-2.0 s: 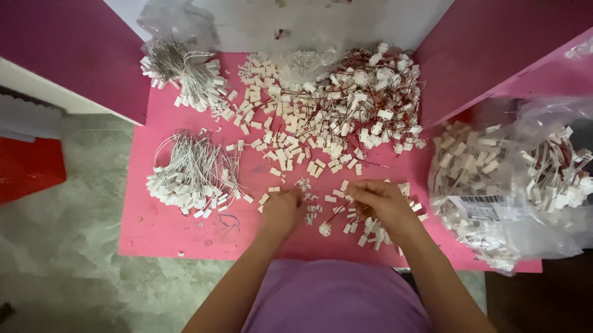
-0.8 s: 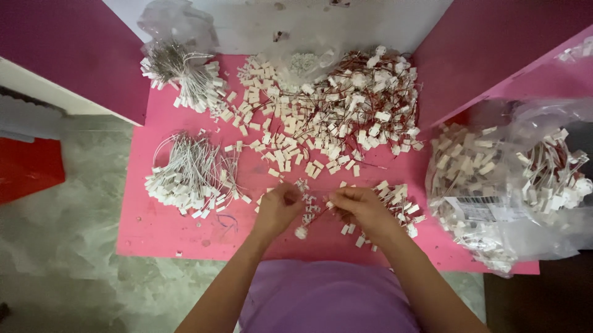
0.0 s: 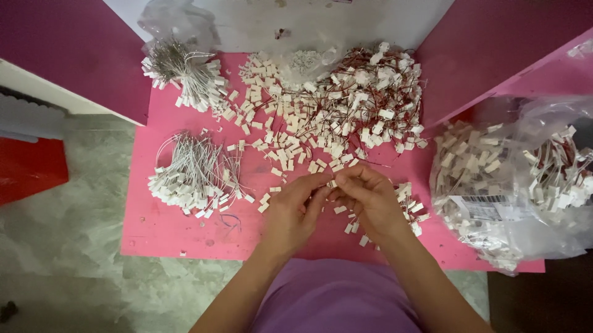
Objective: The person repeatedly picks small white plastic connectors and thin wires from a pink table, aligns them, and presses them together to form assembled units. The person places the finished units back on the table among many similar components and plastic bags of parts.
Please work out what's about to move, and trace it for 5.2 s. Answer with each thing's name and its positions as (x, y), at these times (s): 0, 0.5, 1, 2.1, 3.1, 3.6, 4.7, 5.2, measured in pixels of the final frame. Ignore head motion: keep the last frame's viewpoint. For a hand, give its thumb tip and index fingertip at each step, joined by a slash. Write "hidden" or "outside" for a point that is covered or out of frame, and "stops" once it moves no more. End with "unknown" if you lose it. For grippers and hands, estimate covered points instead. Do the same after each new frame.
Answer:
red wire with white connectors: (329, 186) (327, 188) (335, 189) (310, 237) (330, 230) (336, 232) stops
white wire with connector: hidden hidden hidden (210, 191) (282, 174) (284, 193) (287, 178) (297, 178)
left hand: (325, 191)/(327, 176) (322, 193)/(325, 176) (248, 204)/(253, 193) (199, 156)/(196, 152) (243, 168)/(259, 166) (262, 187)/(264, 183) (295, 188)/(303, 191) (295, 184)/(302, 185)
right hand: (344, 178)/(338, 177) (338, 180)/(333, 180) (360, 169)/(354, 171) (309, 185)/(304, 198) (307, 191)/(307, 203) (306, 196)/(301, 209) (309, 196)/(307, 205) (310, 203)/(299, 204)

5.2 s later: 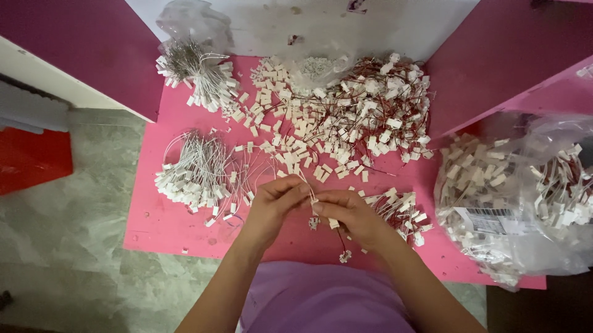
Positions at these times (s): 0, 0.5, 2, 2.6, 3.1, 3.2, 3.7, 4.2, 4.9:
red wire with white connectors: (341, 239) (342, 241) (347, 221) (346, 217) (349, 191) (349, 191) (337, 199) (335, 200) (375, 200)
white wire with connector: (305, 181) (314, 179) (318, 194) (313, 199) (313, 206) (313, 206) (303, 216) (301, 223) (342, 214)
left hand: (304, 187)/(310, 189) (311, 192)/(315, 193) (324, 194)/(320, 197) (325, 191)/(322, 194) (323, 201)/(321, 203) (324, 201)/(322, 203) (323, 202)/(322, 203) (325, 198)/(325, 199) (311, 201)/(307, 198)
right hand: (317, 207)/(306, 207) (316, 209)/(309, 212) (344, 175)/(338, 174) (344, 173)/(337, 174) (351, 169)/(339, 178) (351, 169)/(339, 177) (334, 183)/(329, 177) (331, 180)/(328, 175) (379, 180)/(374, 185)

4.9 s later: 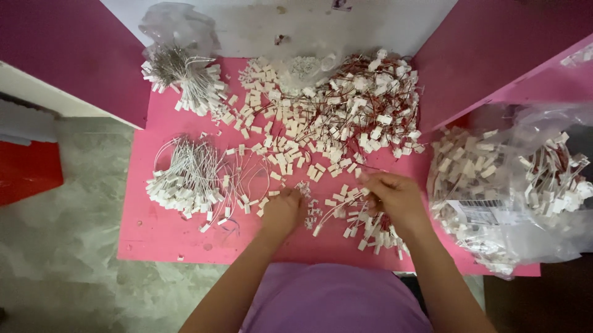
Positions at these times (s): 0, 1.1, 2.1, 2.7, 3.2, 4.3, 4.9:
red wire with white connectors: (363, 196) (346, 200) (328, 187) (330, 189) (350, 205) hidden hidden
white wire with connector: (331, 212) (315, 216) (304, 206) (308, 208) hidden hidden hidden
left hand: (302, 201)/(297, 199) (300, 189)/(302, 180) (320, 194)/(320, 182) (321, 193)/(322, 181) (345, 210)/(347, 199) (320, 172)/(316, 158) (318, 169)/(320, 148)
right hand: (365, 176)/(361, 182) (342, 184)/(338, 194) (326, 181)/(323, 184) (336, 179)/(333, 181) (352, 189)/(348, 193) (347, 177)/(345, 174) (343, 168)/(337, 170)

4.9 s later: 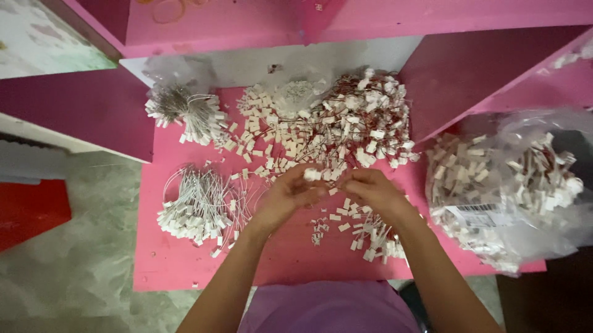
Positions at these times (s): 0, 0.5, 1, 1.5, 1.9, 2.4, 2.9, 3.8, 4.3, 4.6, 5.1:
red wire with white connectors: (324, 178) (295, 204) (285, 219) (275, 241) (272, 241) (258, 229) (262, 234) (265, 240) (269, 236) (270, 234) (256, 236)
bunch of assembled wire units: (379, 234) (379, 234) (379, 234) (379, 234) (379, 234) (379, 234) (384, 230) (384, 227) (414, 234) outside (547, 175)
left hand: (321, 190)/(321, 169) (291, 191)/(296, 188) (276, 204)/(289, 199) (290, 217)/(299, 219) (292, 226)/(296, 229) (272, 214)/(276, 217) (276, 216)/(279, 221) (278, 222)/(283, 228) (281, 222)/(285, 228) (283, 217)/(287, 223) (269, 219)/(272, 226)
right hand: (345, 186)/(339, 188) (300, 205)/(291, 204) (289, 226)/(284, 227) (305, 210)/(302, 205) (302, 211)/(297, 209) (352, 187)/(350, 183) (396, 219)/(439, 219) (384, 206)/(435, 209) (420, 215)/(425, 209) (592, 219)/outside (551, 163)/outside

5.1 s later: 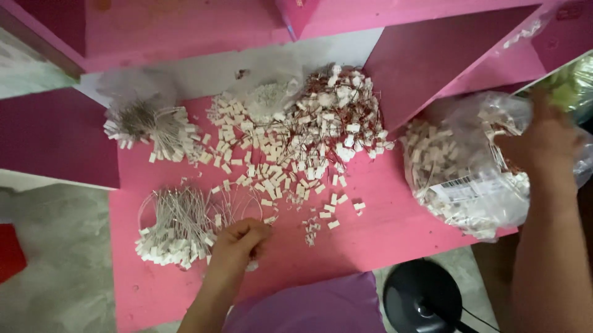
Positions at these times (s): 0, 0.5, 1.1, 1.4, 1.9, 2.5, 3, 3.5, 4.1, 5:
red wire with white connectors: (255, 252) (277, 254) (292, 233) (295, 238) (298, 240) (296, 240) (294, 238) (312, 224) (389, 238) (318, 261)
small white connector housing: (359, 206) (357, 219) (297, 230) (305, 233) (302, 238) (296, 244) (291, 243) (327, 221) (410, 234) (327, 245)
left hand: (265, 232)/(269, 238) (292, 235)/(296, 237) (296, 237)/(298, 237) (297, 243)/(298, 244) (294, 244)/(296, 250) (295, 245)/(296, 253) (291, 244)/(294, 247) (290, 223)/(291, 229) (357, 247)/(358, 237) (323, 237)/(329, 227)
right hand: (500, 138)/(533, 92) (354, 214)/(354, 208) (311, 234)/(300, 218) (321, 220)/(312, 209) (322, 225)/(310, 224) (307, 235)/(297, 227) (308, 232)/(298, 228) (338, 211)/(331, 209) (420, 223)/(413, 226) (333, 230)/(327, 237)

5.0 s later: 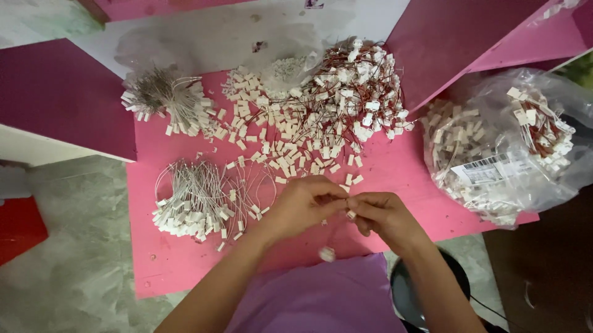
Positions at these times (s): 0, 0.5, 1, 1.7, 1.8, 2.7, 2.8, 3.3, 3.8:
red wire with white connectors: (336, 233) (340, 203) (339, 203) (335, 217) (325, 221) (299, 242) (304, 246) (307, 255) (307, 253)
small white connector housing: (351, 214) (345, 197) (344, 197) (349, 201) (339, 207) (308, 223) (310, 226) (313, 237) hidden
left hand: (345, 207)/(350, 198) (339, 211)/(337, 195) (337, 207)/(336, 192) (265, 213)/(264, 210) (268, 210)/(265, 208) (286, 202)/(291, 203) (292, 205)/(297, 205) (285, 173)/(290, 171) (278, 170)/(285, 167)
right hand: (353, 203)/(346, 210) (356, 190)/(352, 193) (354, 190)/(352, 194) (351, 186)/(349, 197) (341, 191)/(338, 202) (300, 214)/(296, 217) (302, 214)/(298, 215) (302, 223)/(299, 224) (300, 230)/(299, 224)

